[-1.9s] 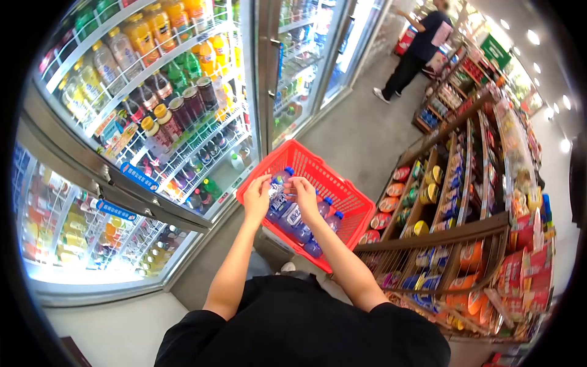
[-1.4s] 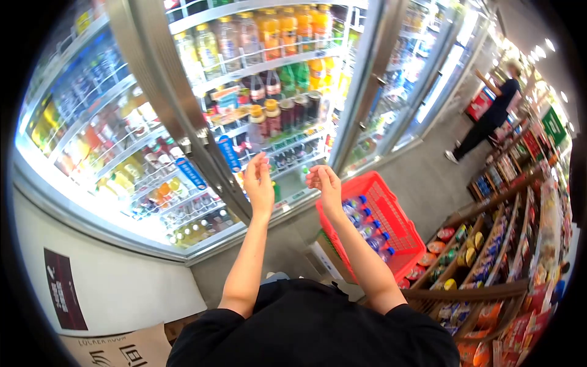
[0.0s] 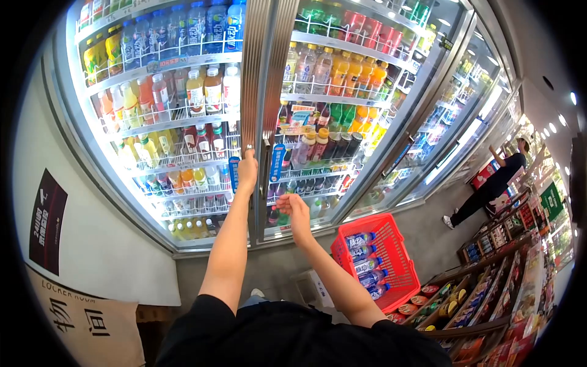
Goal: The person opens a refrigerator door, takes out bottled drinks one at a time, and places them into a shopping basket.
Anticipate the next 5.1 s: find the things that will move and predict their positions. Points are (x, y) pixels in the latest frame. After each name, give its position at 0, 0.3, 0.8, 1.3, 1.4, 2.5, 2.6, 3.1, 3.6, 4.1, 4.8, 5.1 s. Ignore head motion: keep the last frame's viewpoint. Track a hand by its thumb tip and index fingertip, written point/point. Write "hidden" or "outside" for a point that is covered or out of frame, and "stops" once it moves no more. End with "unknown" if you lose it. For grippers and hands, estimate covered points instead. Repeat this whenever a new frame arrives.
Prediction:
glass refrigerator door: (165, 124) (160, 148) (143, 204) (50, 209) stops
left hand: (250, 150)/(251, 168) (246, 191)/(249, 211) (212, 292)/(210, 292) (245, 215)/(242, 208) (230, 214)/(235, 210) (166, 211)/(177, 210) (169, 198)/(180, 196) (190, 123)/(199, 124) (185, 100)/(192, 100) (200, 36)/(209, 35) (233, 32)/(230, 26) (239, 27)/(227, 22)
right hand: (293, 195)/(282, 197) (297, 207)/(285, 210) (285, 246)/(273, 250) (285, 233)/(273, 237) (276, 229)/(264, 234) (219, 209)/(209, 215) (222, 204)/(212, 209) (235, 129)/(223, 130) (232, 92)/(226, 89) (222, 43)/(236, 32) (232, 33)/(248, 23) (227, 30)/(242, 20)

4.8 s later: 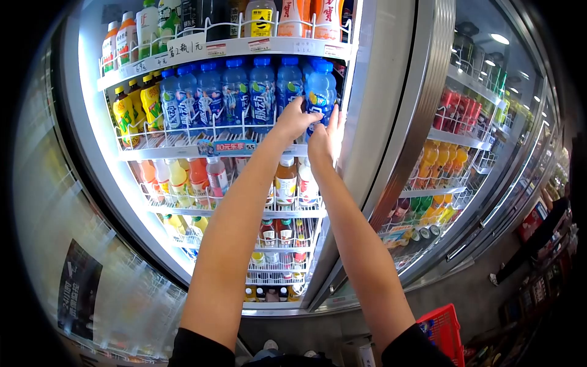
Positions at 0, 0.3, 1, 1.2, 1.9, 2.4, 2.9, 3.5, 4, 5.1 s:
blue Mizone drink bottle: (319, 95) (323, 95) (320, 104) (305, 100) (328, 204) (395, 279) (399, 325) (412, 363) (447, 350) (428, 342)
left hand: (320, 117)/(313, 103) (327, 111)/(307, 96) (330, 121)/(303, 96) (320, 119)/(282, 93) (325, 221)/(305, 193) (384, 296)/(379, 274) (389, 337)/(386, 316) outside/(406, 355) (442, 354)/(440, 346) (427, 341)/(425, 339)
right hand: (322, 122)/(340, 106) (319, 122)/(335, 103) (322, 131)/(340, 101) (313, 134)/(330, 96) (330, 244)/(350, 195) (388, 308)/(406, 275) (390, 345)/(408, 321) outside/(419, 359) (441, 359)/(449, 351) (422, 344)/(426, 346)

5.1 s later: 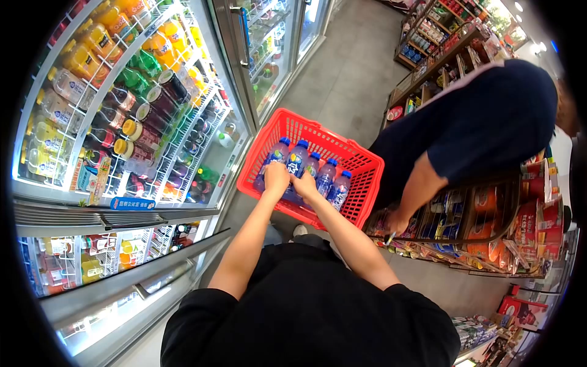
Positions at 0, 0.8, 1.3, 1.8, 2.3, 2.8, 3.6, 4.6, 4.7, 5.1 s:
glass refrigerator door: (119, 289) (119, 289) (119, 289) (66, 305) (76, 316) (104, 329) outside outside stops
left hand: (287, 171)/(284, 170) (234, 173)/(239, 168) (126, 231)/(127, 225) (99, 248)/(110, 239) (99, 250)/(114, 254) (146, 307)/(165, 305) outside outside/(134, 363) (134, 363)/(127, 356) (140, 359)/(137, 353)
right hand: (289, 174)/(302, 168) (280, 162)/(284, 151) (134, 214)/(132, 212) (111, 239)/(111, 240) (136, 251)/(137, 252) (144, 267)/(144, 269) outside/(195, 366) (158, 351)/(154, 342) (144, 341)/(140, 333) (117, 322)/(117, 318)

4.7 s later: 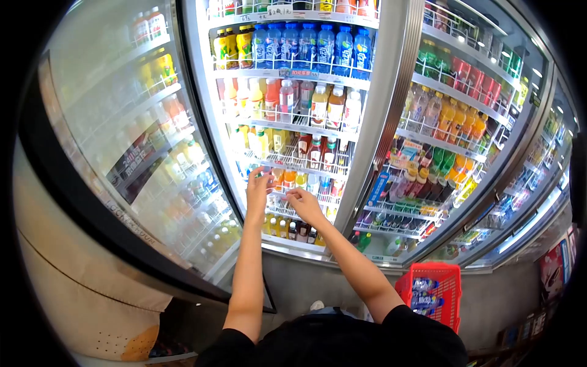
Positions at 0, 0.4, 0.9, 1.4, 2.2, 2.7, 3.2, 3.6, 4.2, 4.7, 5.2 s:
pink C100 juice bottle: (229, 95) (229, 95) (229, 95) (229, 95) (228, 93) (229, 95) (225, 96) (223, 96) (243, 101) (276, 125) (315, 146)
left hand: (266, 176)/(264, 168) (244, 181)/(246, 180) (251, 133)/(253, 133) (226, 107)/(228, 109) (223, 100)/(221, 99) (228, 107)/(223, 101) (231, 104)/(219, 98) (233, 105)/(221, 100) (249, 115)/(240, 108) (280, 137)/(279, 131) (305, 152)/(312, 148)
right hand: (288, 197)/(289, 193) (293, 169)/(291, 169) (286, 142)/(283, 145) (254, 107)/(250, 107) (227, 93)/(233, 83) (223, 87)/(231, 78) (222, 93)/(225, 85) (218, 96)/(219, 87) (241, 93)/(247, 89) (282, 132)/(282, 128) (323, 151)/(325, 147)

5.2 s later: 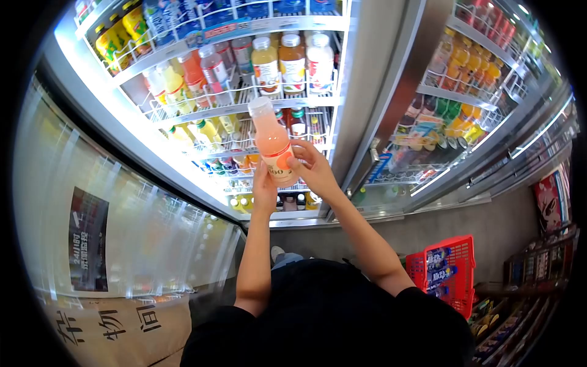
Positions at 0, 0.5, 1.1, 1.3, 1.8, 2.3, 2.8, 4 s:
pink C100 juice bottle: (274, 145) (389, 186) (438, 256) (438, 277) (469, 298) (451, 300) (441, 294) (438, 294)
left hand: (262, 162)/(271, 147) (370, 200)/(371, 179) (421, 262)/(426, 246) (423, 282)/(428, 268) (460, 301)/(463, 291) (446, 304)/(447, 301) (433, 299)/(434, 294) (441, 293)/(445, 288)
right hand: (290, 160)/(291, 144) (399, 205)/(396, 184) (439, 270)/(439, 256) (435, 290)/(439, 276) (463, 307)/(465, 296) (447, 301)/(445, 297) (440, 296)/(432, 299) (452, 317)/(456, 309)

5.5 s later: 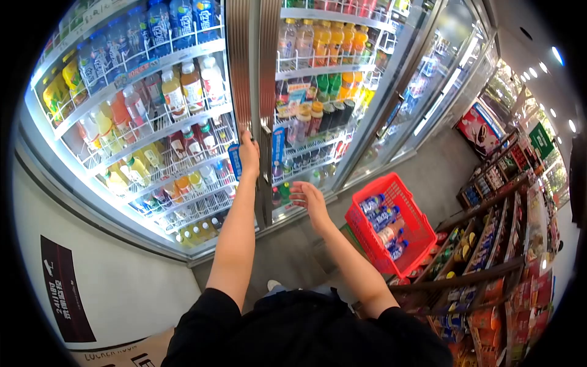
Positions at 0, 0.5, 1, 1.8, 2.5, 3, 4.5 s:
glass refrigerator door: (147, 133) (158, 127) (158, 124) (179, 224) (138, 298) (77, 300) (77, 300)
left hand: (245, 131)/(252, 150) (247, 131)/(257, 150) (248, 140)/(260, 157) (250, 266)/(265, 266) (260, 333)/(253, 318) (193, 299)/(191, 288) (116, 201)/(121, 198)
right hand: (305, 185)/(295, 184) (327, 208)/(317, 206) (345, 189)/(333, 189) (295, 219)/(273, 216) (264, 338)/(258, 343) (221, 295)/(208, 293) (140, 154)/(135, 161)

